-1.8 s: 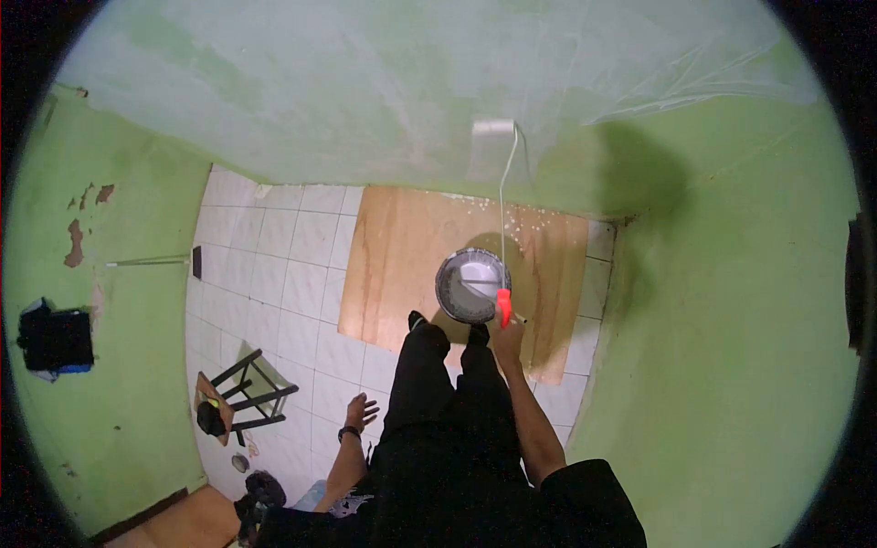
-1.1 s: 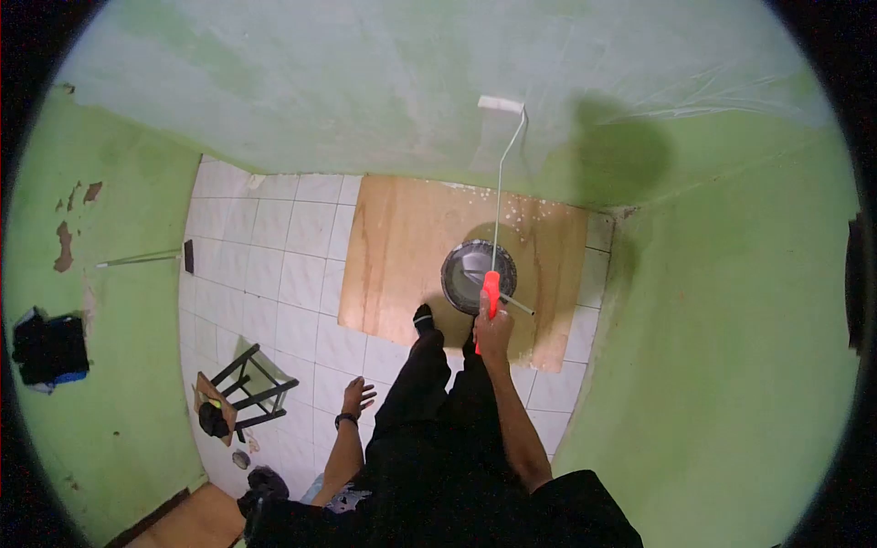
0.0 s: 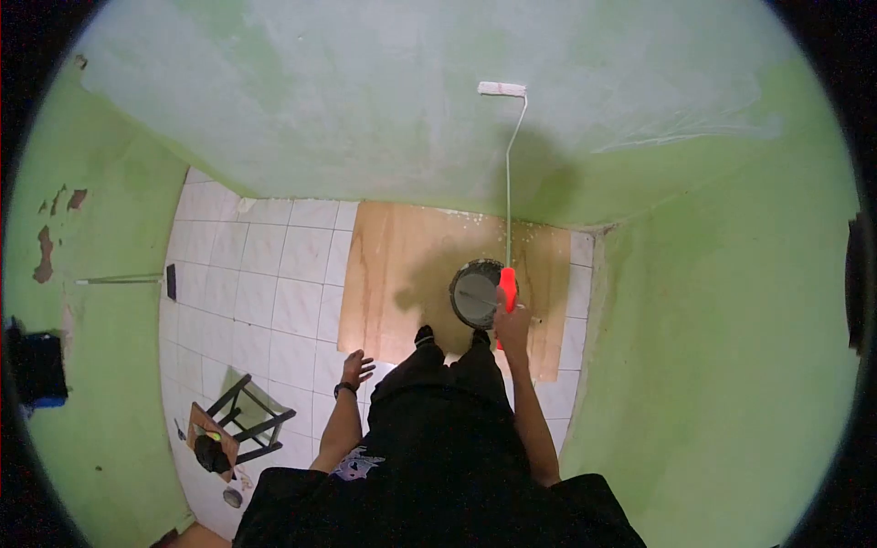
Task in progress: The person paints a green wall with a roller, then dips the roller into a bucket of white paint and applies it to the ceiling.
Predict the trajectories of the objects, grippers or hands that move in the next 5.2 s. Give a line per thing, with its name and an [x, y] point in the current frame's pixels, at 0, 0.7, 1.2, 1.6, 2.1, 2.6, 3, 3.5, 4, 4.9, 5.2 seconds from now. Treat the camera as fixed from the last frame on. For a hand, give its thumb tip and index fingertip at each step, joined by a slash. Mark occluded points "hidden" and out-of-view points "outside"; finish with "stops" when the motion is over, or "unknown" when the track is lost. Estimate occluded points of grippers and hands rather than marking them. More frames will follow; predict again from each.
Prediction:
long paint roller with orange handle: [508, 212] [520, 202] [523, 184] [503, 169] [512, 168] [531, 166] [561, 174] [539, 175] [502, 189] [455, 182] [481, 181]
left hand: [362, 351]/[362, 352] [352, 348]/[353, 349] [368, 352]/[366, 355] [375, 385]/[375, 388] [376, 372]/[375, 375] [371, 353]/[368, 356] [366, 379]/[364, 381] [366, 370]/[364, 372] [369, 382]/[367, 382] [362, 379]/[360, 378] [358, 377]/[356, 378]
right hand: [501, 292]/[501, 306] [513, 255]/[512, 259] [523, 200]/[523, 208] [507, 168]/[504, 173] [520, 172]/[519, 179] [536, 168]/[531, 175] [571, 187]/[561, 197] [541, 180]/[537, 183] [500, 199]/[499, 203] [457, 185]/[456, 189] [488, 188]/[484, 189]

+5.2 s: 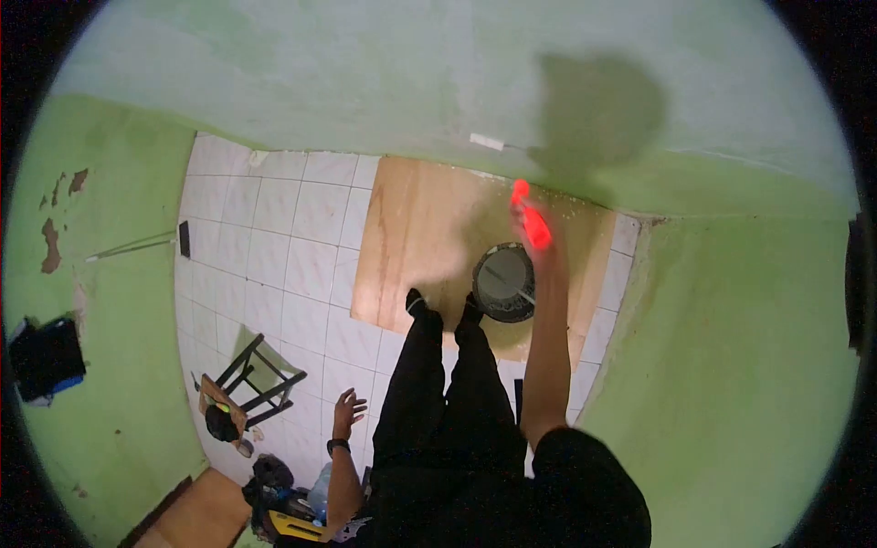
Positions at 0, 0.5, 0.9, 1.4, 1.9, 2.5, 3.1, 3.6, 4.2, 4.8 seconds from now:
long paint roller with orange handle: [519, 189] [543, 189] [625, 234] [691, 363] [615, 272] [670, 175] [699, 168] [691, 220] [678, 224] [691, 141]
left hand: [354, 393]/[354, 389] [354, 393]/[353, 387] [356, 392]/[355, 386] [366, 378]/[365, 371] [383, 355]/[383, 349] [355, 386]/[357, 380] [384, 344]/[383, 340] [452, 393]/[446, 388] [464, 377]/[458, 369] [484, 347]/[479, 342]
right hand: [529, 201]/[523, 200] [544, 198]/[538, 199] [629, 252]/[610, 251] [666, 462]/[647, 425] [568, 408]/[564, 394] [584, 321]/[581, 334] [652, 304]/[649, 316] [686, 326]/[685, 329] [666, 322]/[666, 330] [691, 275]/[690, 283]

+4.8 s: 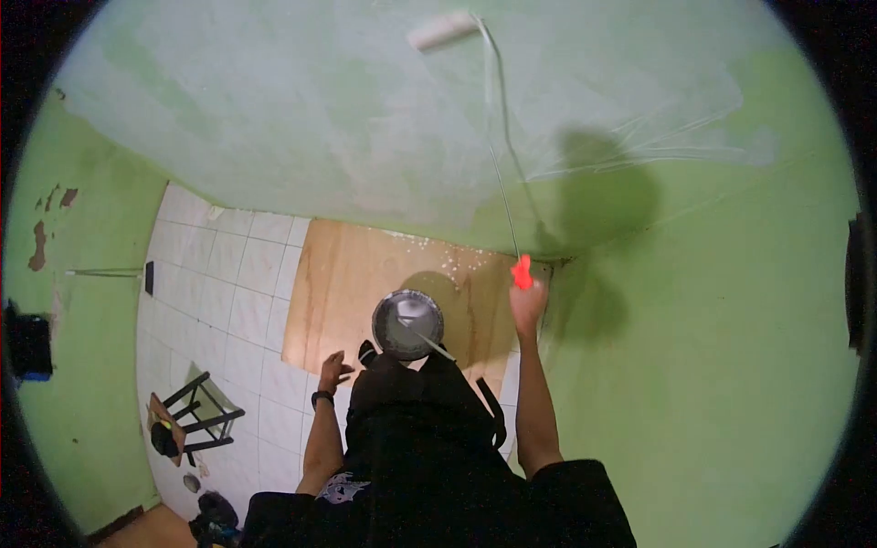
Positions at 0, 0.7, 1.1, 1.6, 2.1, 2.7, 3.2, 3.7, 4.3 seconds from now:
long paint roller with orange handle: [496, 162] [503, 120] [495, 241] [472, 97] [468, 212] [444, 197] [440, 112] [405, 214] [403, 60]
left hand: [342, 355]/[344, 354] [172, 345]/[163, 273] unknown
right hand: [517, 279]/[521, 288] [468, 238]/[473, 250] [473, 332]/[475, 341] [469, 235]/[474, 247] [467, 318]/[471, 326] [435, 306]/[442, 314] [388, 245]/[396, 252] [376, 315]/[381, 324] [359, 195]/[363, 208]

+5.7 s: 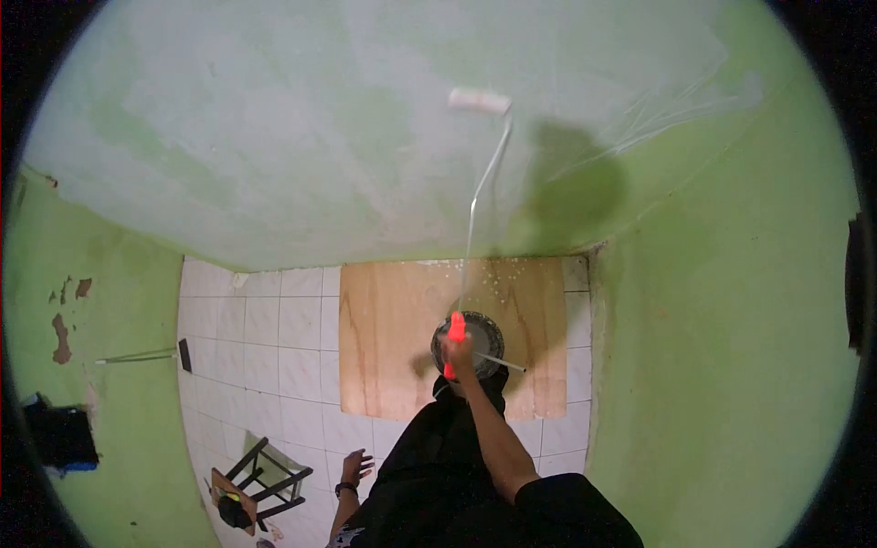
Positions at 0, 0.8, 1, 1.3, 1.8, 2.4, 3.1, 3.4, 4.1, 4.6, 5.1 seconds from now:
long paint roller with orange handle: [470, 230] [458, 263] [510, 218] [578, 168] [523, 229] [557, 241] [610, 149] [584, 234] [592, 136] [562, 258] [553, 164]
left hand: [362, 451]/[365, 450] [373, 436]/[377, 436] [372, 430]/[374, 429] [379, 436]/[382, 435] [377, 428]/[379, 428] [398, 438]/[400, 437] [437, 413]/[436, 413] [436, 414]/[436, 412] [434, 409]/[434, 408] [451, 476]/[447, 473] [453, 487]/[456, 486]
right hand: [442, 333]/[449, 340] [434, 359]/[441, 366] [453, 327]/[459, 333] [497, 279]/[504, 286] [514, 332]/[518, 340] [554, 327]/[558, 333] [601, 249]/[607, 252] [585, 323]/[590, 328] [587, 236]/[591, 246] [566, 345]/[570, 351] [565, 290]/[568, 294]

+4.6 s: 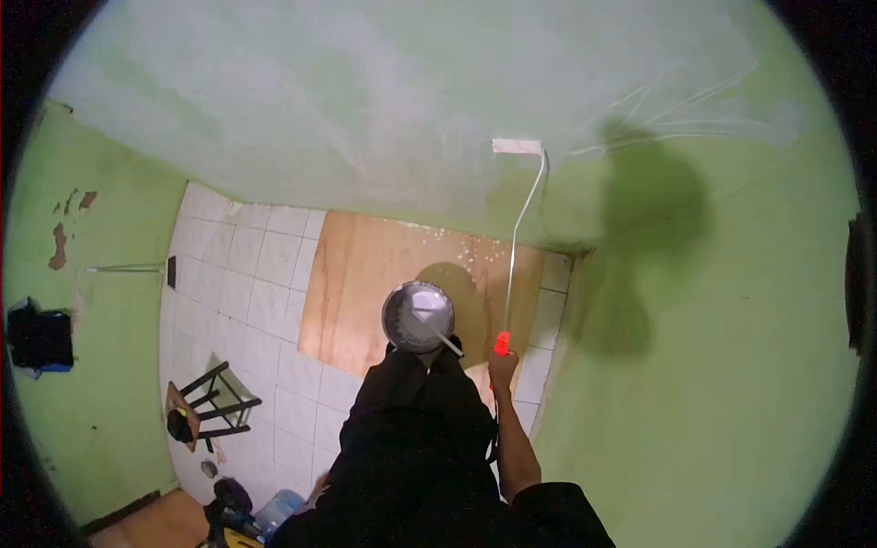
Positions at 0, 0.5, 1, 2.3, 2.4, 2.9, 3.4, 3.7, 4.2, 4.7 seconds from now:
long paint roller with orange handle: [513, 251] [510, 147] [507, 198] [500, 216] [501, 260] [491, 255] [484, 192] [497, 237] [478, 210] [457, 215]
left hand: [341, 436]/[341, 433] [327, 446]/[333, 446] [313, 434]/[325, 439] [332, 393]/[337, 395] [334, 397]/[340, 398] [348, 429]/[347, 425] [342, 414]/[346, 415] [340, 433]/[343, 431] [327, 405]/[332, 406] [328, 409]/[334, 411]
right hand: [492, 344]/[496, 351] [491, 286]/[495, 291] [491, 320]/[495, 330] [486, 319]/[490, 328] [488, 342]/[492, 350] [477, 351]/[480, 359] [481, 302]/[484, 310] [489, 334]/[494, 340] [487, 311]/[491, 318] [502, 298]/[509, 301]

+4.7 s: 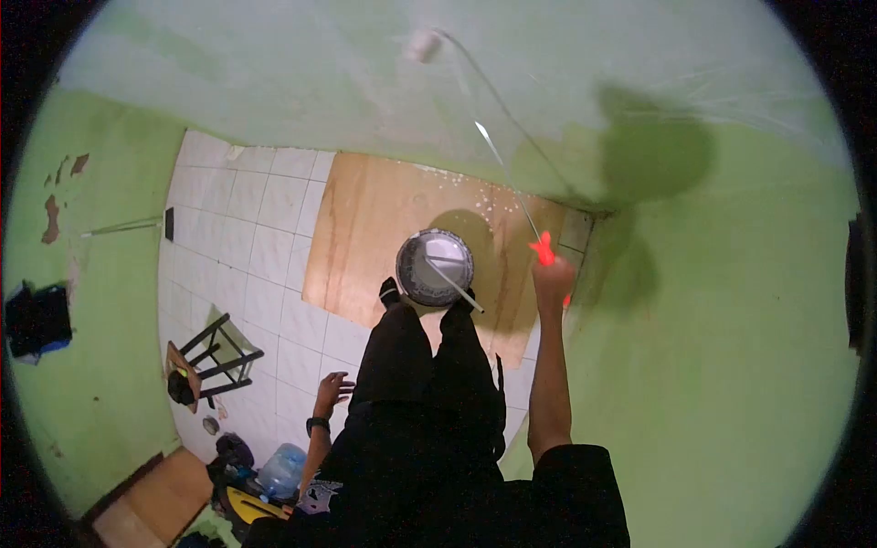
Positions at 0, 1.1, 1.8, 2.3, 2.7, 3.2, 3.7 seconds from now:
long paint roller with orange handle: [499, 162] [578, 212] [493, 184] [523, 185] [432, 141] [490, 173] [537, 213]
right hand: [544, 259]/[549, 263] [612, 304]/[615, 311] [537, 260]/[542, 266] [557, 274]/[562, 281] [497, 224]/[502, 223] [523, 262]/[532, 268] [533, 315]/[540, 324]

